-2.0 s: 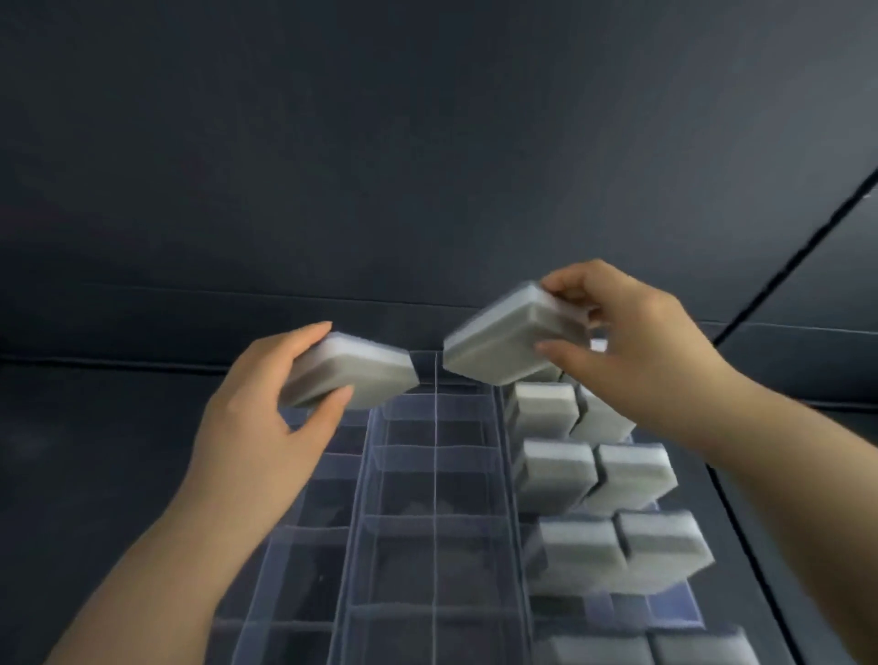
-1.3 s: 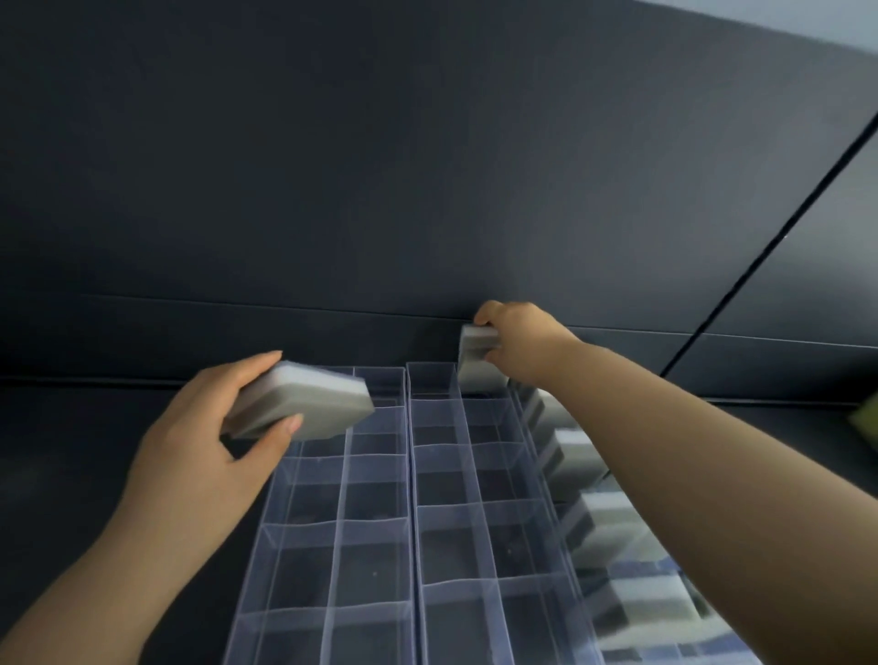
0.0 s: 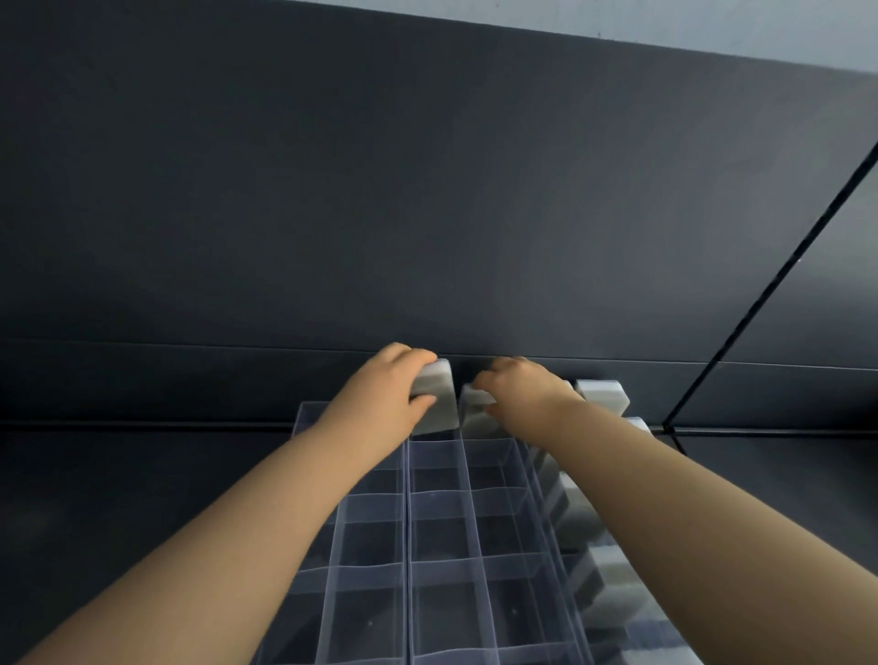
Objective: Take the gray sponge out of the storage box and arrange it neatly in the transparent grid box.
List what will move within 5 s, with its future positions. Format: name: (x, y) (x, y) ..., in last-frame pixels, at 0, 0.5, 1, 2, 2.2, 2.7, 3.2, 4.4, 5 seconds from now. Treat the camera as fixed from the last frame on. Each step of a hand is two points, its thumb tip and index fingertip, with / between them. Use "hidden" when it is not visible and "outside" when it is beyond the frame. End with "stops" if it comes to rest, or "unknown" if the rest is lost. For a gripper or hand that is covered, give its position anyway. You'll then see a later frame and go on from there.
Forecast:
gray sponge: (432, 396) (442, 408) (444, 410) (431, 406) stops
left hand: (432, 391)/(434, 351) (442, 402)/(444, 367) (456, 393)/(456, 350) outside outside outside outside outside outside
right hand: (498, 398)/(478, 385) (497, 397)/(477, 385) (489, 393)/(483, 376) outside outside outside outside outside outside

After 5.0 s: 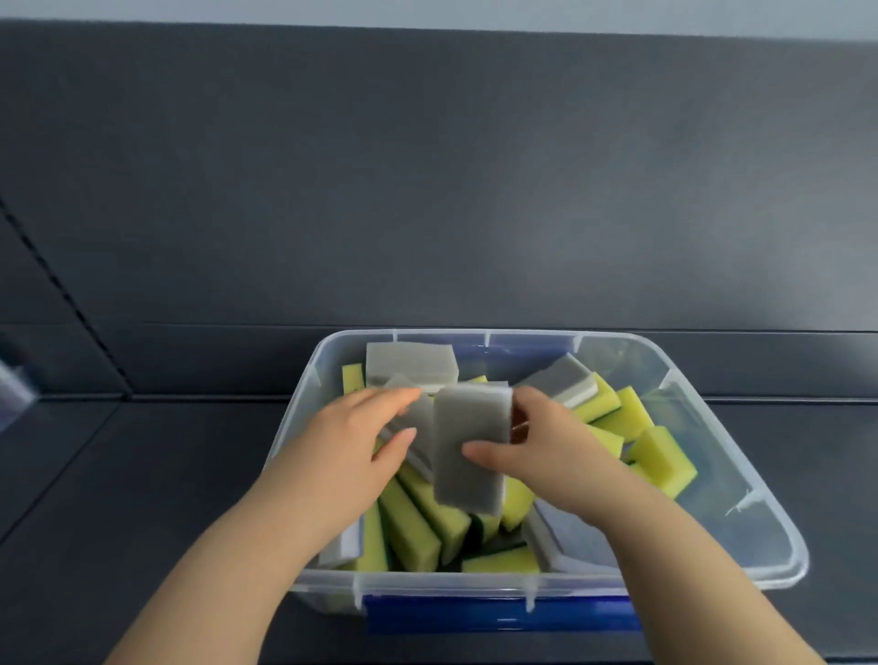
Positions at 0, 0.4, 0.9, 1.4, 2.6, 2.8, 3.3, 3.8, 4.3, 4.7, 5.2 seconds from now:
gray sponge: (471, 447) (492, 384) (327, 376) (310, 384) outside hidden hidden outside outside outside outside
gray sponge: (414, 422) (414, 422) (419, 429) (422, 415) outside outside outside outside outside outside outside
left hand: (413, 427)/(429, 380) (455, 420)/(445, 348) (305, 374)/(304, 312) (286, 375)/(299, 321) outside unknown
right hand: (459, 447)/(485, 416) (503, 389)/(493, 372) (434, 426)/(443, 380) (416, 447)/(424, 329) outside outside outside outside outside outside outside

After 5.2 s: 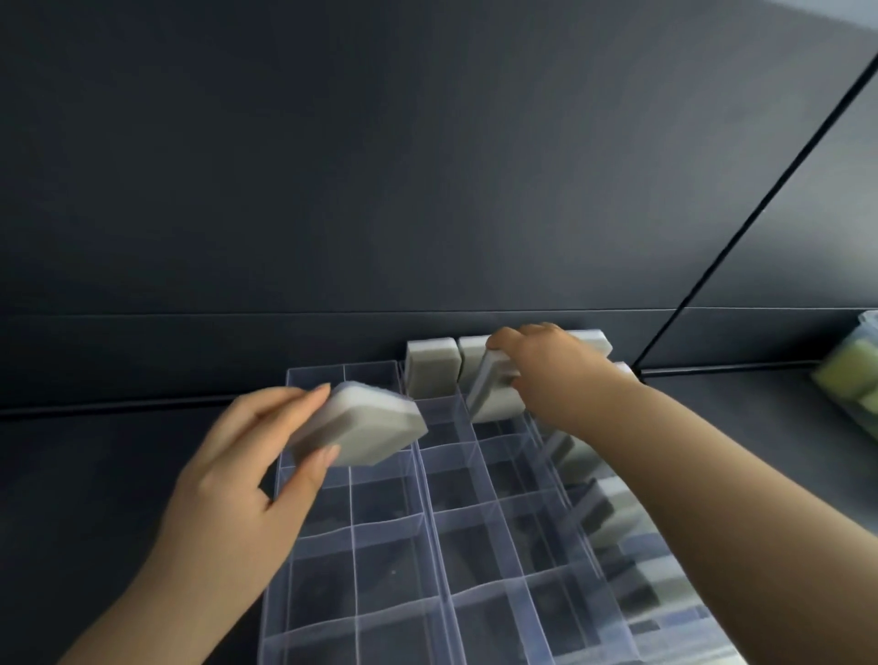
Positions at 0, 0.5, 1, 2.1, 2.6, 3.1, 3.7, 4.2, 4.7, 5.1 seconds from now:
gray sponge: (358, 425) (368, 424) (452, 390) (451, 410) (454, 412) (454, 412) (454, 412) (454, 412) hidden hidden
gray sponge: (497, 385) (489, 406) (496, 405) (496, 407) (503, 402) (503, 402) (503, 402) (503, 402) (503, 402) hidden
left hand: (339, 454)/(327, 389) (347, 452)/(340, 384) (447, 371)/(458, 328) (442, 397)/(451, 365) (499, 363)/(502, 312) (642, 414)/(612, 345) outside outside outside outside
right hand: (528, 372)/(491, 340) (506, 395)/(481, 368) (524, 388)/(491, 364) (520, 395)/(490, 376) (543, 349)/(530, 303) (723, 380)/(677, 307) outside outside outside outside

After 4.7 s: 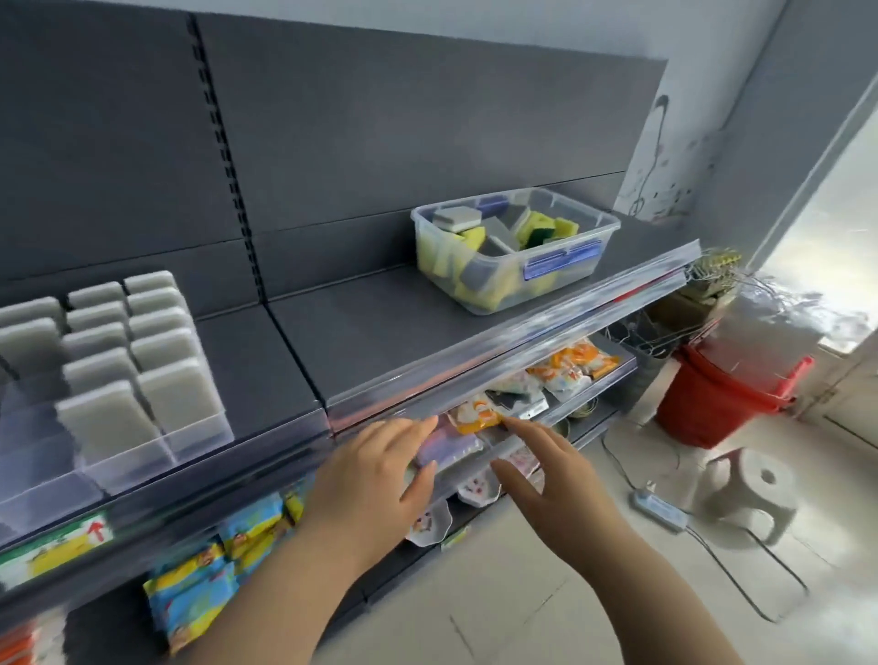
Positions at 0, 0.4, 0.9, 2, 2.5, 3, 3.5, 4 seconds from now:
gray sponge: (499, 234) (499, 234) (499, 234) (500, 238) (549, 194) (571, 180) (579, 163) (593, 162)
gray sponge: (457, 218) (457, 218) (457, 218) (457, 218) (457, 218) (461, 219) (548, 174) (572, 185)
left hand: (432, 462)/(432, 428) (612, 418)/(607, 402) (587, 281)/(593, 267) (525, 211)/(509, 207) (515, 213)/(507, 202) (472, 225)/(460, 213) (569, 169)/(540, 150) (578, 176)/(563, 161)
right hand: (490, 461)/(495, 410) (641, 426)/(638, 392) (622, 301)/(621, 280) (494, 238)/(478, 228) (539, 202)/(530, 186) (567, 192)/(567, 184) (574, 184)/(556, 176) (577, 174)/(576, 155)

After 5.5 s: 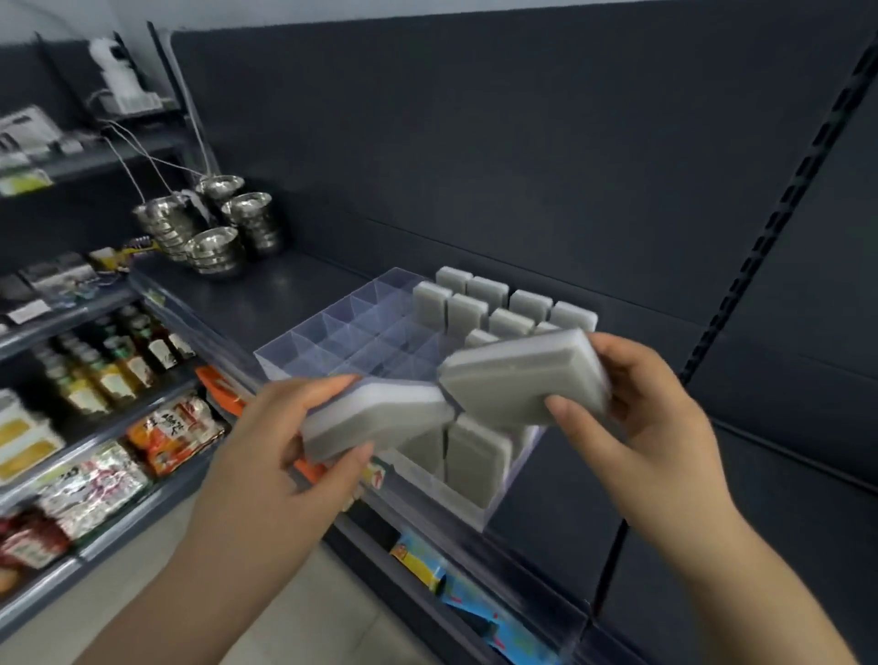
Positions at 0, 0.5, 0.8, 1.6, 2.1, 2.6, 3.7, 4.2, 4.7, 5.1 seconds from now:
gray sponge: (524, 378) (457, 265) (439, 245) (435, 324) (433, 335) (431, 336) (440, 333) (440, 333) (440, 333) hidden
gray sponge: (377, 418) (364, 297) (363, 263) (359, 264) (363, 273) (395, 303) (394, 314) (394, 314) hidden hidden
left hand: (372, 448)/(363, 385) (357, 314)/(356, 271) (359, 279)/(359, 239) (352, 277)/(364, 240) (360, 284)/(369, 244) (391, 301)/(409, 274) (374, 293)/(402, 275) (338, 353)/(384, 325) outside outside
right hand: (550, 407)/(571, 345) (474, 286)/(483, 248) (455, 266)/(468, 233) (445, 325)/(459, 304) (451, 332)/(455, 310) (451, 339)/(445, 315) (424, 317)/(444, 285) (398, 394)/(461, 357) outside unknown

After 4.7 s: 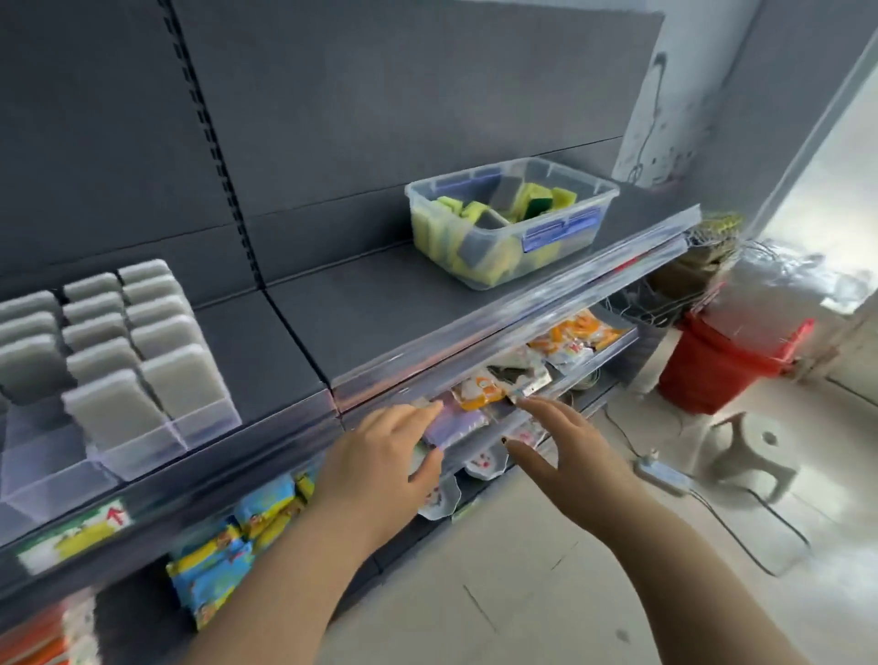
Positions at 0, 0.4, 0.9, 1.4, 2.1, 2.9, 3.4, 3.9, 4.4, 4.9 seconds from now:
gray sponge: (506, 193) (506, 193) (506, 193) (506, 193) (504, 199) (549, 171) (563, 155) (565, 163) (557, 150) (560, 133)
gray sponge: hidden (491, 227) (491, 227) (491, 227) (494, 228) (531, 198) (534, 215) (514, 175) (530, 133) (523, 146)
left hand: (438, 445)/(442, 397) (520, 403)/(521, 367) (543, 239)/(551, 218) (509, 203)/(510, 191) (505, 208)/(483, 208) (522, 194)/(529, 174) (543, 218)/(517, 189) (514, 172)/(501, 156) (528, 141)/(518, 99) (532, 151)/(520, 118)
right hand: (504, 442)/(508, 392) (591, 424)/(595, 383) (603, 248)/(603, 224) (565, 166)/(558, 149) (503, 194)/(501, 185) (549, 177)/(551, 170) (562, 163)/(564, 149) (563, 169)/(564, 155) (559, 153)/(557, 142) (565, 139)/(558, 133)

